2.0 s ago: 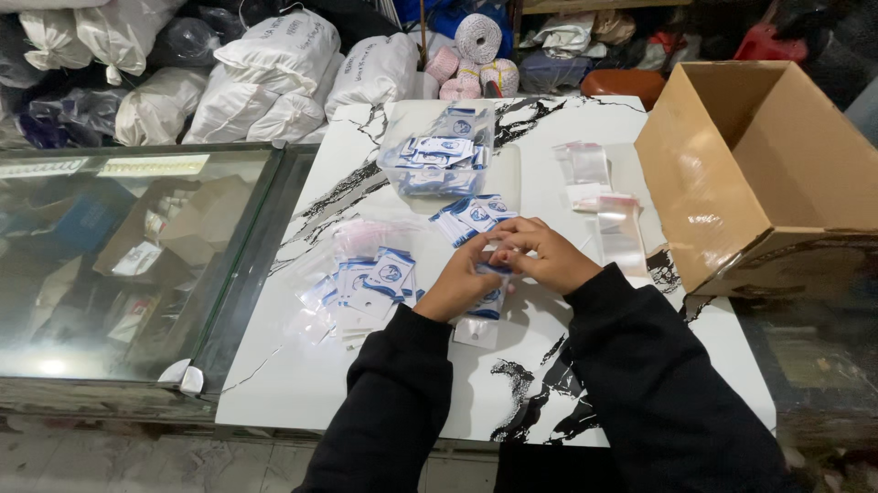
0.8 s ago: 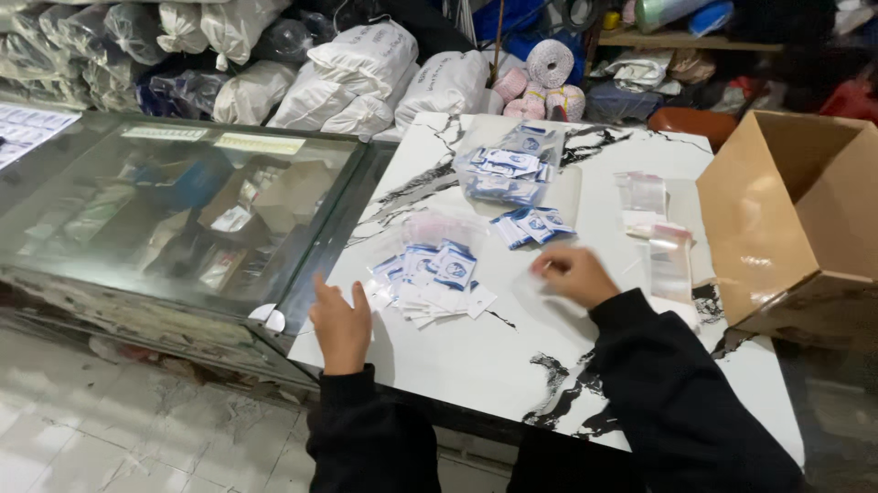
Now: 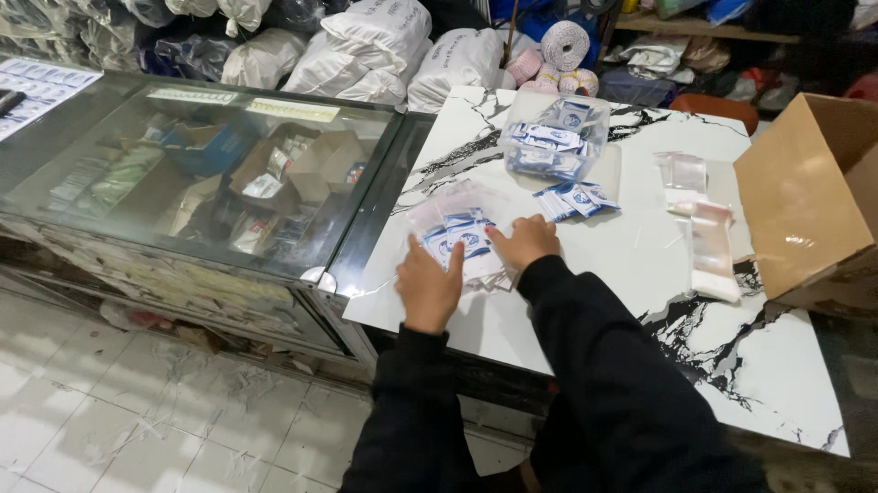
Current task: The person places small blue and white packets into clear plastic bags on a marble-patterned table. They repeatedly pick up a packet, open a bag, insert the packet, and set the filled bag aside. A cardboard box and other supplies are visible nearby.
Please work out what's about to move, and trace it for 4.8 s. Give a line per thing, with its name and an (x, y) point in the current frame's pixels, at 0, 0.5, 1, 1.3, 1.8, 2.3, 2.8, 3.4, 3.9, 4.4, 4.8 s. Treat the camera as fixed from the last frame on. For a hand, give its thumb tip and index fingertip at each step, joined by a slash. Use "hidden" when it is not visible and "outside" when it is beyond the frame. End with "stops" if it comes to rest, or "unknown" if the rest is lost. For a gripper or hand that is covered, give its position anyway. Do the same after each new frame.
stack of filled clear bags: (461, 240) (473, 240) (474, 238) (478, 240) (478, 226) (478, 215) (481, 215) (552, 218) (475, 228) (459, 233) (462, 235)
left hand: (460, 243)/(407, 236) (446, 221)/(406, 223) (471, 234)/(440, 235) (456, 223)/(419, 223) (472, 228)/(441, 217) (472, 225)/(439, 219) (474, 226)/(446, 227) (493, 247)/(466, 239) (437, 212)/(415, 216) (443, 240)/(428, 223) (447, 221)/(434, 206)
right hand: (485, 229)/(513, 229) (499, 229)/(520, 240) (495, 246)/(504, 257) (507, 229)/(516, 249) (481, 232)/(503, 240) (491, 228)/(500, 226) (475, 233)/(495, 226) (552, 233)/(559, 214) (473, 233)/(491, 216) (459, 245)/(487, 221) (683, 233)/(711, 221)

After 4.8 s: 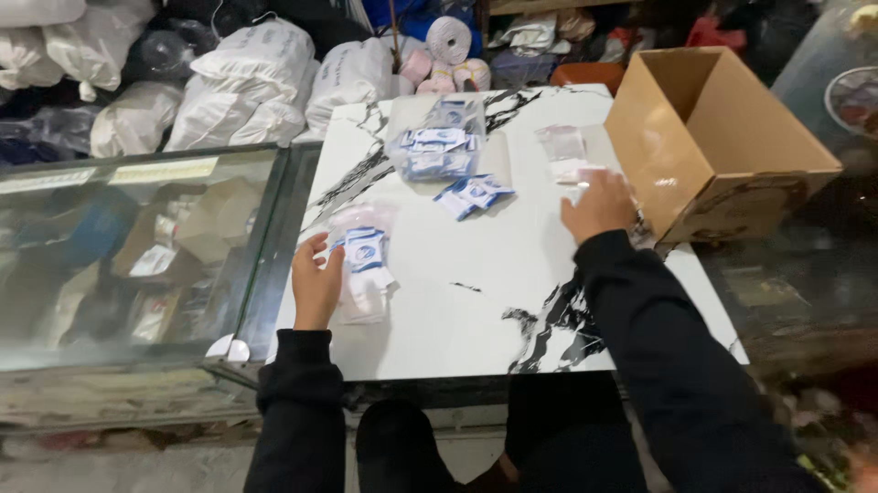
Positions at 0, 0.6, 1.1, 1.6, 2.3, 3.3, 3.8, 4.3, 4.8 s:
stack of empty clear bags: (598, 204) (600, 190) (602, 187) (544, 209) stops
blue and white packet: hidden hidden hidden hidden hidden (487, 192) (538, 158) (549, 153) (550, 133)
small clear plastic bag: hidden hidden hidden hidden hidden hidden (540, 224) (524, 219) (521, 218)
left hand: (341, 248)/(324, 236) (488, 197)/(490, 184) (470, 207)/(471, 190) (470, 209)/(471, 193) (511, 227)/(521, 212) (552, 263)/(553, 260) (537, 244)/(541, 235) (509, 206)/(503, 206) (527, 233)/(526, 222)
right hand: (565, 199)/(584, 183) (591, 206)/(619, 194) (596, 190)/(626, 174) (546, 244)/(563, 241) (574, 199)/(574, 199) (507, 206)/(502, 199) (546, 163)/(545, 159) (567, 154)/(563, 154) (537, 172)/(559, 137)

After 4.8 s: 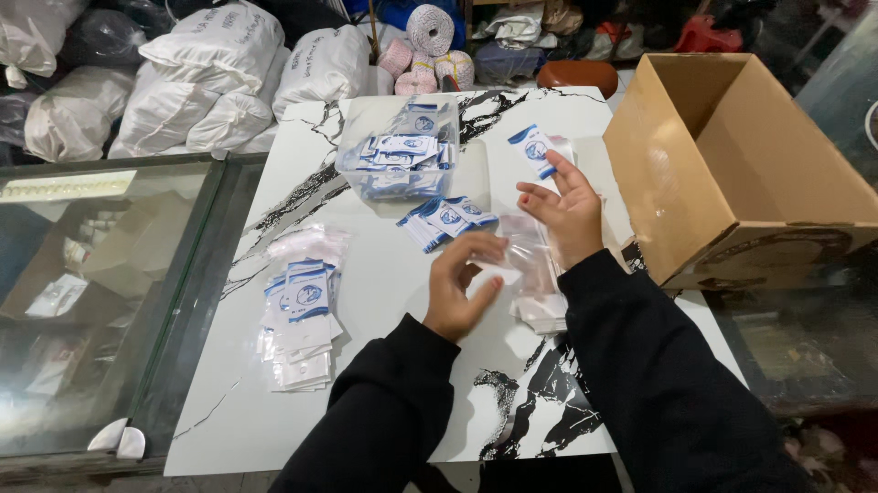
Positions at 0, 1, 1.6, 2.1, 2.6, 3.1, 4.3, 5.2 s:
blue and white packet: (536, 151) (516, 190) (509, 205) (511, 221) (479, 258) (486, 252) (488, 263) (483, 282)
small clear plastic bag: (499, 266) (472, 287) (463, 292) (457, 296) (463, 294) (474, 285) (483, 287) (495, 288)
left hand: (507, 287)/(506, 270) (483, 237)/(483, 236) (486, 238)/(487, 235) (490, 241)/(497, 242) (491, 244)/(491, 242) (500, 254)/(508, 250) (495, 259)/(503, 253) (492, 273)/(502, 250)
right hand: (521, 200)/(548, 155) (541, 194)/(566, 138) (533, 205)/(536, 174) (531, 208)/(523, 181) (495, 236)/(494, 225) (501, 223)/(501, 215) (502, 214)/(496, 219) (505, 213)/(496, 224)

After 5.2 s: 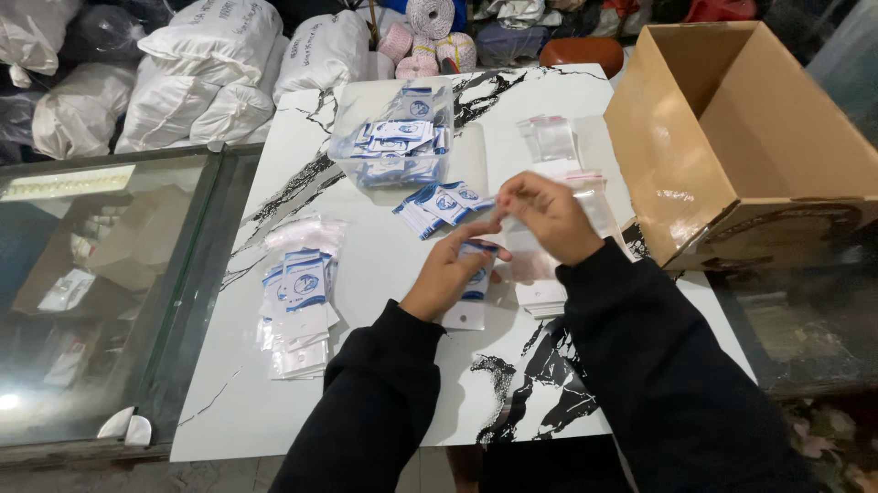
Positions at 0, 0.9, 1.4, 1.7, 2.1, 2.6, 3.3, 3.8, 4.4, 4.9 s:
blue and white packet: (475, 271) (387, 293) stops
small clear plastic bag: (472, 278) (390, 276) stops
blue and white packet: hidden hidden (472, 206) (466, 203) (471, 208) (495, 177) (488, 189) (494, 204) (481, 233) (474, 249)
small clear plastic bag: hidden (521, 271) (463, 274) (465, 278) (445, 281) (446, 275) (446, 281) (451, 279) (461, 281) (462, 285)
left hand: (490, 260)/(500, 237) (497, 220)/(508, 250) (423, 219)/(433, 206) (445, 228)/(443, 201) (451, 226)/(440, 202) (450, 221)/(449, 210) (476, 237)/(466, 222) (480, 236)/(477, 227) (484, 242)/(482, 237) (484, 230)/(489, 229)
right hand: (501, 200)/(492, 211) (512, 247)/(501, 225) (507, 230)/(500, 208) (490, 216)/(488, 208) (489, 221)/(484, 213) (525, 188)/(517, 175) (522, 187)/(525, 168) (526, 192)/(521, 177) (502, 214)/(500, 200) (484, 228)/(483, 215)

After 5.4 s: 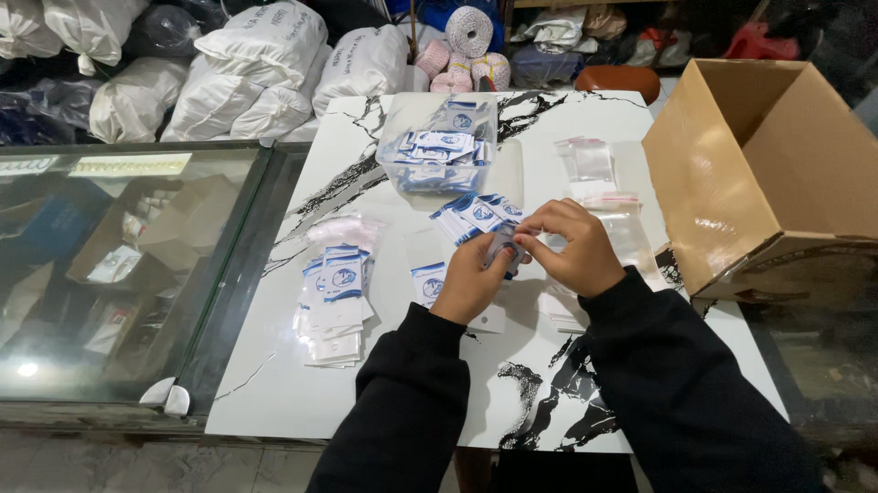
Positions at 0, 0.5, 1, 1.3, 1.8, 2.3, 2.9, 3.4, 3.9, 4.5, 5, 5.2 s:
blue and white packet: (502, 256) (507, 257) (503, 261) (501, 264) (506, 275) (437, 300) (423, 281) stops
small clear plastic bag: (492, 286) (495, 287) (496, 284) (495, 283) (499, 286) (438, 289) (421, 271) stops
blue and white packet: hidden hidden hidden hidden hidden (516, 215) (516, 215) (513, 215) (517, 213) (536, 198) (531, 224) (530, 230)
small clear plastic bag: hidden hidden hidden hidden hidden (565, 263) (538, 264) (503, 292) (507, 294) (512, 302) (500, 305) (504, 307)
left hand: (515, 251)/(520, 246) (513, 252)/(519, 243) (510, 253)/(518, 244) (516, 257)/(518, 242) (532, 264)/(535, 247) (437, 256)/(418, 226) (513, 243)/(515, 241) (488, 239)/(500, 232) (500, 242)/(505, 238) (511, 250)/(512, 245) (517, 254)/(520, 253) (518, 254)/(523, 260)
right hand: (518, 234)/(520, 231) (521, 232)/(520, 231) (511, 252)/(517, 240) (511, 252)/(516, 250) (527, 224)/(524, 245) (573, 261)/(572, 232) (565, 257)/(557, 239) (530, 246)/(527, 221) (544, 213)/(539, 206) (569, 199)/(571, 185) (557, 215)/(559, 201) (556, 219)/(557, 204)

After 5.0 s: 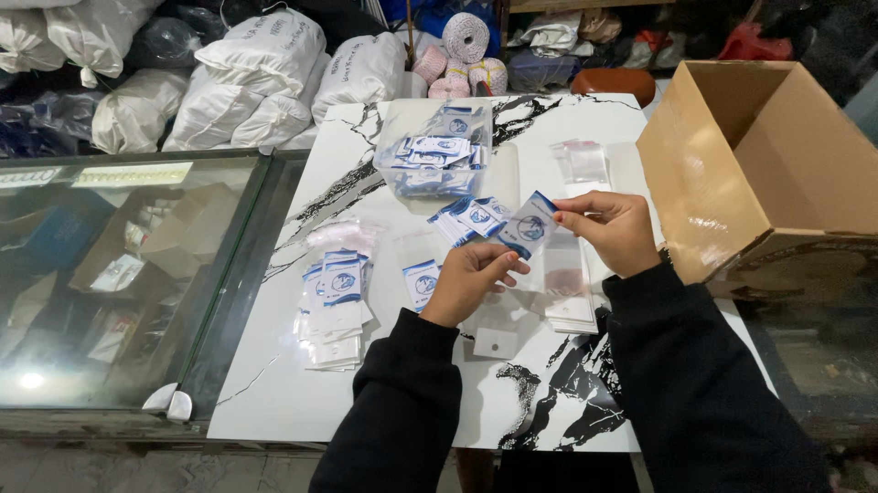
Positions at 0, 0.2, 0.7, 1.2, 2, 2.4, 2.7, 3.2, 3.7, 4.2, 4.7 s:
blue and white packet: (528, 225) (527, 231) (516, 245) (507, 269) (506, 268) (508, 283) (509, 290) (509, 296) (495, 293) (382, 284) (382, 284)
small clear plastic bag: (499, 305) (503, 307) (498, 298) (494, 298) (498, 294) (501, 298) (503, 301) (505, 303) (493, 300) (382, 278) (382, 278)
small clear plastic bag: hidden hidden hidden hidden hidden hidden hidden hidden hidden (559, 264) (521, 292)
left hand: (515, 255)/(518, 254) (516, 254)/(521, 260) (514, 253)/(518, 256) (500, 246)/(507, 252) (519, 271)/(525, 251) (526, 287)/(534, 251) (522, 293)/(533, 244) (520, 289)/(521, 234) (510, 287)/(515, 238) (424, 264)/(400, 218) (521, 249)/(531, 257)
right hand: (553, 216)/(555, 201) (553, 219)/(553, 205) (536, 232)/(533, 214) (507, 269)/(513, 240) (514, 250)/(510, 227) (527, 227)/(514, 234) (525, 229)/(510, 237) (508, 265)/(504, 234) (534, 236)/(530, 212) (574, 261)/(567, 247) (538, 268)/(532, 253)

